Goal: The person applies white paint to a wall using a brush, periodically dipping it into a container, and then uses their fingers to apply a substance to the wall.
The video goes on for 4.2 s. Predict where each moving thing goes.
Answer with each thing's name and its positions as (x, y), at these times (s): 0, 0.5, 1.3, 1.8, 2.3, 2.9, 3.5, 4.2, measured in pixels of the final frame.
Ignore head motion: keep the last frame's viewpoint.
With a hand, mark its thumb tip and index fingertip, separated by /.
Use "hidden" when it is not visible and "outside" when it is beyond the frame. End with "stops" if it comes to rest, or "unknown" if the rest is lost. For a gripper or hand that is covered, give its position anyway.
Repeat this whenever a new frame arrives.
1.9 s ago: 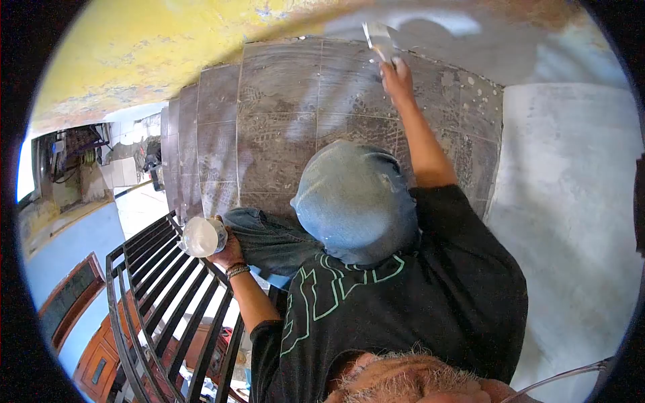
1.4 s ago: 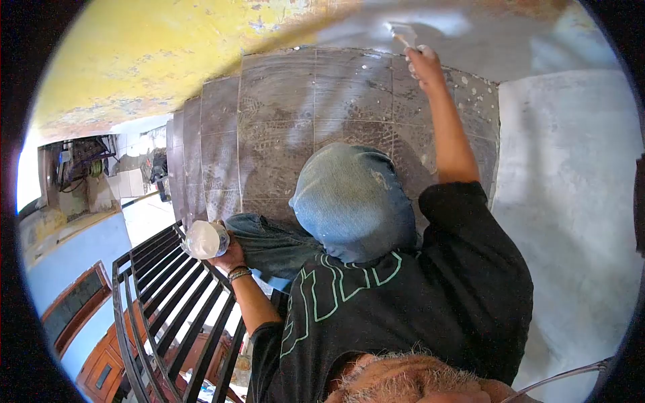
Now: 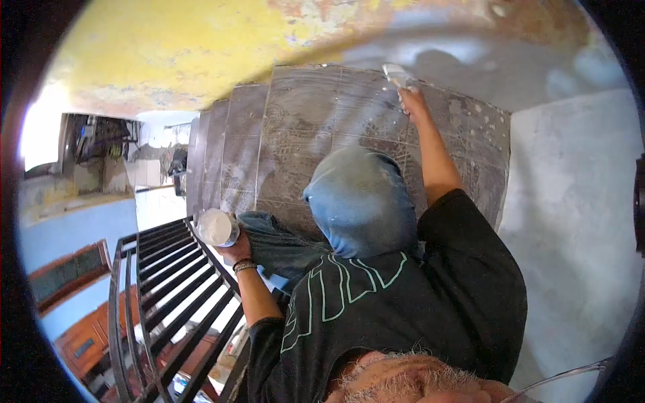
paint brush with orange-tipped handle: (401, 81) (251, 125) (231, 166) (242, 152) (224, 142) (234, 146) (290, 135) (286, 126)
small white plastic paint container: (217, 228) (232, 202) (243, 170) (241, 164) (230, 163) (233, 158) (244, 148) (254, 146)
left hand: (209, 236)/(215, 218) (208, 219)/(218, 196) (213, 185)/(226, 162) (215, 179)/(227, 159) (207, 181)/(220, 158) (211, 176)/(224, 153) (221, 161)/(235, 144) (232, 153)/(246, 137)
right hand: (399, 86)/(399, 92) (288, 110)/(294, 105) (241, 154)/(240, 148) (256, 131)/(258, 118) (247, 128)/(242, 118) (266, 127)/(251, 130) (329, 129)/(312, 126) (318, 129)/(311, 117)

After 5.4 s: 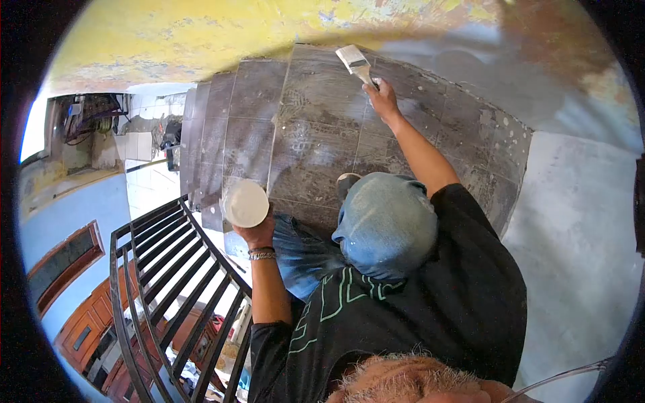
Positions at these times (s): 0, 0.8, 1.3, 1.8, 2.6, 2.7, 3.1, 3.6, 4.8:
paint brush with orange-tipped handle: (359, 66) (368, 68) (374, 74) (389, 76) (394, 65) (399, 63) (398, 62) (345, 65) (358, 69)
small white plastic paint container: (246, 204) (240, 227) (234, 231) stops
left hand: (246, 206)/(243, 189) (229, 229)/(234, 209) stops
right hand: (365, 85)/(368, 84) (374, 84)/(376, 85) (379, 93)/(380, 96) (390, 92)/(392, 95) (395, 81)/(397, 84) (400, 84)/(400, 87) (398, 81)/(399, 85) (351, 80)/(354, 82) (361, 84)/(363, 88)

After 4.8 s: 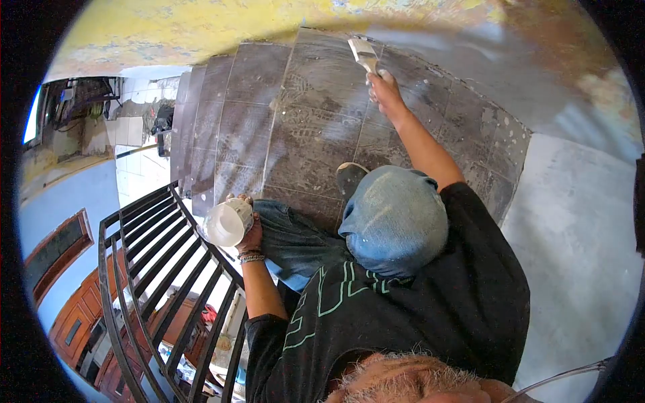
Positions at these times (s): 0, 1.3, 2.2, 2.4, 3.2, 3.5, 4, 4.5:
paint brush with orange-tipped handle: (367, 57) (344, 51) (310, 79) (281, 146) (300, 164) stops
small white plastic paint container: (229, 222) (229, 221) (238, 207) (252, 181) (280, 172) stops
left hand: (226, 218)/(230, 196) (225, 215)/(231, 194) (234, 205)/(237, 188) (226, 188)/(243, 167) (249, 159)/(273, 143) stops
right hand: (369, 73)/(370, 76) (352, 68)/(355, 74) (341, 100)/(340, 100) (322, 136)/(323, 130) (326, 40)/(323, 37) (310, 33)/(310, 32) (311, 33)/(316, 32) (314, 35)/(318, 35)

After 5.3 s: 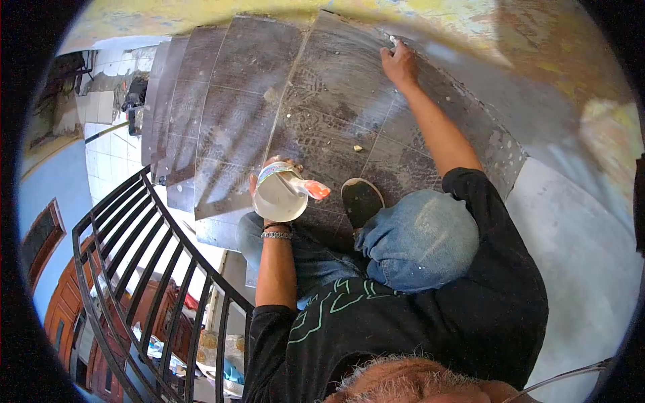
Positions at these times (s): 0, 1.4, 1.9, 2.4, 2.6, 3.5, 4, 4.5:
paint brush with orange-tipped handle: (298, 184) (287, 195) (287, 195) (285, 192) (288, 191) (284, 193) (288, 192) (293, 193)
small white plastic paint container: (280, 192) (269, 205) (269, 204) (269, 201) (272, 200) (269, 203) (271, 203) (276, 202)
left hand: (248, 174)/(275, 156) (240, 190)/(267, 172) (238, 190)/(265, 171) (241, 185)/(266, 167) (242, 185)/(269, 167) (241, 188)/(263, 169) (242, 186)/(266, 168) (247, 185)/(272, 168)
right hand: (383, 48)/(393, 40) (330, 69)/(331, 62) (377, 36)/(381, 28) (392, 53)/(394, 52) (398, 44)/(403, 47) (346, 60)/(350, 52) (343, 68)/(339, 59) (289, 58)/(299, 54)

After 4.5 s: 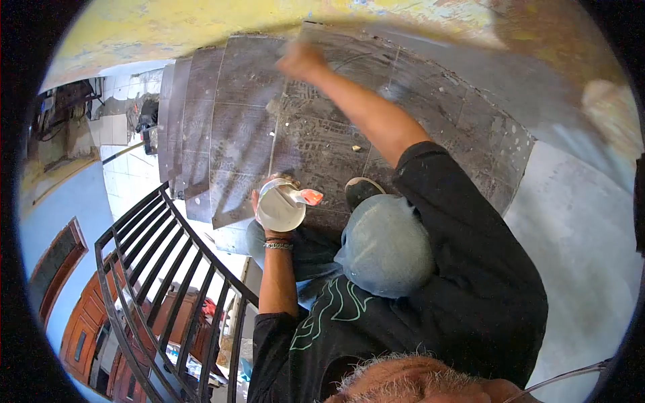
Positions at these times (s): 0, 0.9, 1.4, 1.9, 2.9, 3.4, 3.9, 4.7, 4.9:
right hand: (278, 72)/(288, 66) (366, 41)/(354, 32) (358, 33)/(356, 30) (363, 40)/(359, 37) (359, 50)/(360, 46) (365, 49)/(360, 36) (359, 47)/(360, 43) (358, 37)/(357, 36) (352, 37)/(353, 37)

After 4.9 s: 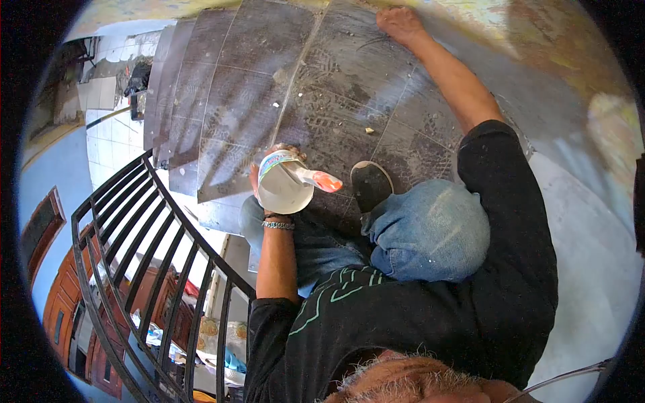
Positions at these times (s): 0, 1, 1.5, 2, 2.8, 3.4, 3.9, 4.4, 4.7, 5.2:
paint brush with orange-tipped handle: (306, 175) (302, 174) (295, 175) (289, 191) (269, 234) (288, 216) (270, 216) (270, 211) (267, 208) (267, 216)
small white plastic paint container: (285, 182) (283, 183) (279, 183) (273, 200) (257, 228) (275, 217) (259, 218) stops
left hand: (249, 165)/(277, 146) (250, 165)/(277, 145) (248, 166)/(276, 146) (241, 182)/(268, 159) (241, 215)/(255, 182) (244, 201)/(270, 176) (232, 203)/(256, 179) stops
right hand: (385, 18)/(385, 18) (384, 20)/(383, 14) (393, 76)/(393, 66) (293, 28)/(308, 26) (264, 117)/(260, 110) (425, 39)/(427, 42) (423, 36)/(425, 40) (418, 33)/(421, 42) (403, 34)/(403, 34) (399, 42)/(415, 36)

